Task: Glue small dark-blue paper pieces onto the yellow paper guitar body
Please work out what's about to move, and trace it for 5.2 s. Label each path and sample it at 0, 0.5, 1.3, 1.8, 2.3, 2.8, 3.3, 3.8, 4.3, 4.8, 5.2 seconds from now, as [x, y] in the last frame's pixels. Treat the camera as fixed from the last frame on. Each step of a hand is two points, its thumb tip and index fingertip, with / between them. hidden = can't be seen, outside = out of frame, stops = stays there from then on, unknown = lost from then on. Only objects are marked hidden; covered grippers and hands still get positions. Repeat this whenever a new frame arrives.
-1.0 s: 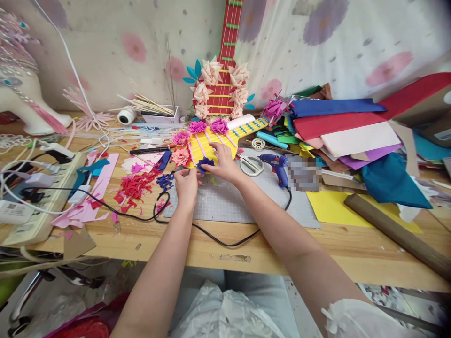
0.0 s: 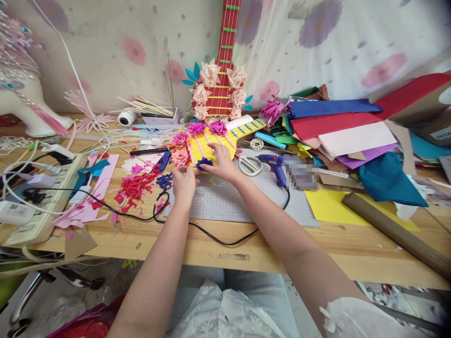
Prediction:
blue hot glue gun: [276, 164] [276, 164] [276, 164] [276, 164] [276, 164] [276, 164] [279, 161] [262, 173] stops
left hand: [190, 167]/[185, 166] [180, 164]/[172, 160] [232, 186]/[234, 176] [233, 186]/[234, 173] [234, 183]/[235, 177] [232, 176]/[230, 175] stops
right hand: [202, 166]/[207, 146] [214, 161]/[219, 145] [240, 184]/[237, 175] [244, 180]/[241, 171] [242, 181]/[236, 173] [277, 165]/[282, 168] [269, 167]/[268, 169] [255, 180]/[261, 186] stops

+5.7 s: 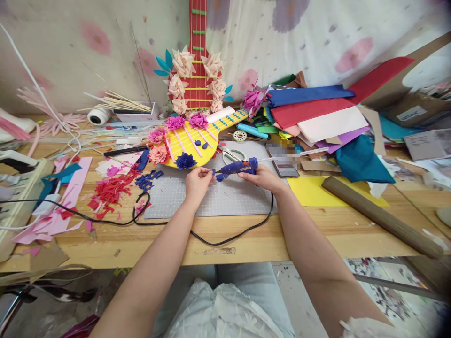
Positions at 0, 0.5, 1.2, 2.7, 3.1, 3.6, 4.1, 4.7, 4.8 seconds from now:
blue hot glue gun: [242, 166] [261, 150] [258, 153] stops
small dark-blue paper petal: [214, 172] [214, 171] [217, 176] [198, 156] [193, 160] [192, 160] [190, 158] hidden hidden
left hand: [213, 171]/[212, 172] [214, 170]/[210, 171] [217, 179]/[212, 158] [187, 159]/[184, 142] [186, 159]/[184, 145] [186, 159]/[183, 146] [186, 158]/[184, 145] [189, 156]/[190, 145] [204, 163]/[209, 154]
right hand: [237, 175]/[244, 178] [252, 153]/[255, 160] [232, 174]/[237, 168] [199, 154]/[206, 152] [197, 159]/[203, 156] [194, 157]/[203, 155] [194, 163]/[196, 153] [224, 159]/[226, 153] [230, 163]/[232, 160]

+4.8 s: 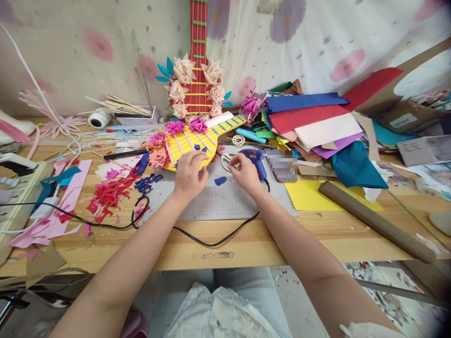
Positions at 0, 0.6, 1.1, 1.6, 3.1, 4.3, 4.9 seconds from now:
blue hot glue gun: [257, 160] [257, 160] [257, 160] [256, 157] [243, 170] [248, 168] [257, 157]
left hand: [203, 168]/[209, 159] [216, 182]/[217, 180] [213, 177]/[213, 178] [214, 179]/[214, 175] [212, 175]/[211, 175] stops
right hand: [229, 167]/[231, 164] [223, 182]/[222, 174] [227, 178]/[227, 172] [248, 165]/[257, 164] [236, 177]/[244, 183] [243, 175]/[247, 183] [249, 161]/[255, 161]

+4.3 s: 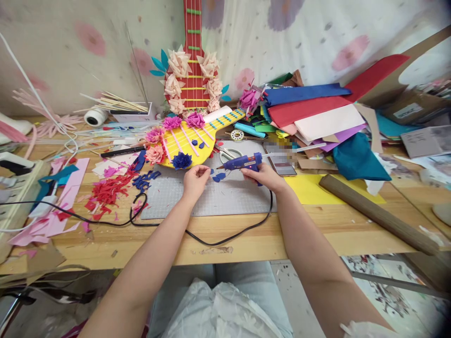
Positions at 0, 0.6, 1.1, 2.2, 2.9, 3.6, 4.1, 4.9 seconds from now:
blue hot glue gun: [247, 162] [255, 152] stops
small dark-blue paper petal: [212, 171] [213, 170] [163, 148] [169, 157] [182, 171] [181, 165] stops
left hand: [211, 170]/[209, 170] [212, 170]/[211, 169] [162, 146]/[158, 147] [167, 156]/[164, 148] [173, 159]/[175, 154] [178, 160]/[179, 158] [181, 148]/[178, 157] [183, 145]/[181, 154]
right hand: [241, 170]/[246, 178] [248, 156]/[254, 156] [241, 168]/[255, 167] [180, 163]/[177, 154] [182, 165]/[181, 160] stops

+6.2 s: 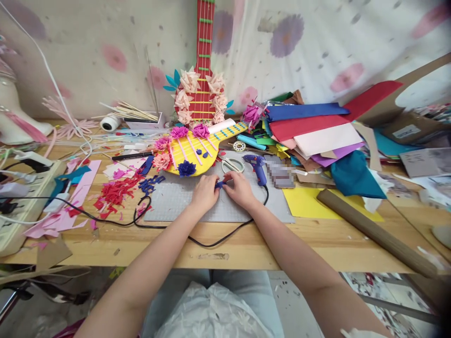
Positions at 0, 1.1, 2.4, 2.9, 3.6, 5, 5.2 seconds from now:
blue hot glue gun: [256, 164] [256, 164] [256, 164] [256, 164] [260, 159] [243, 176] [242, 177]
left hand: [217, 189]/[221, 183] [217, 186]/[213, 177] [215, 181]/[216, 180] [215, 179]/[214, 181] stops
right hand: [225, 185]/[223, 178] [222, 185]/[221, 178] [226, 183]/[223, 177] [229, 179]/[225, 175] [250, 163]/[254, 167] [235, 182]/[238, 185] [235, 183]/[238, 185]

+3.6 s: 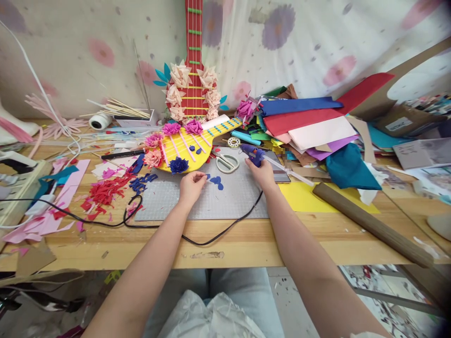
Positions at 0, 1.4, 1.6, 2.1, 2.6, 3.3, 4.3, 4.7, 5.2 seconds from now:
blue hot glue gun: [254, 154] [236, 171] [236, 172] [236, 172] [235, 173] [236, 173] [254, 158] [256, 157] [252, 157]
small dark-blue paper petal: [208, 177] [207, 176] [208, 177] [208, 176] [207, 176] [208, 177] [210, 178] [203, 166] [171, 157]
left hand: [207, 176]/[206, 176] [206, 176]/[206, 177] [206, 176]/[206, 176] [206, 176]/[206, 177] [206, 176]/[206, 176] [207, 176]/[206, 177] [208, 180]/[205, 170] [198, 168]/[194, 155] [169, 160]/[167, 137]
right hand: [244, 159]/[248, 162] [229, 178]/[232, 181] [229, 178]/[233, 181] [229, 179]/[233, 181] [229, 181]/[233, 182] [229, 180]/[233, 181] [246, 164]/[259, 160] [252, 165]/[259, 159] [250, 171]/[260, 169]

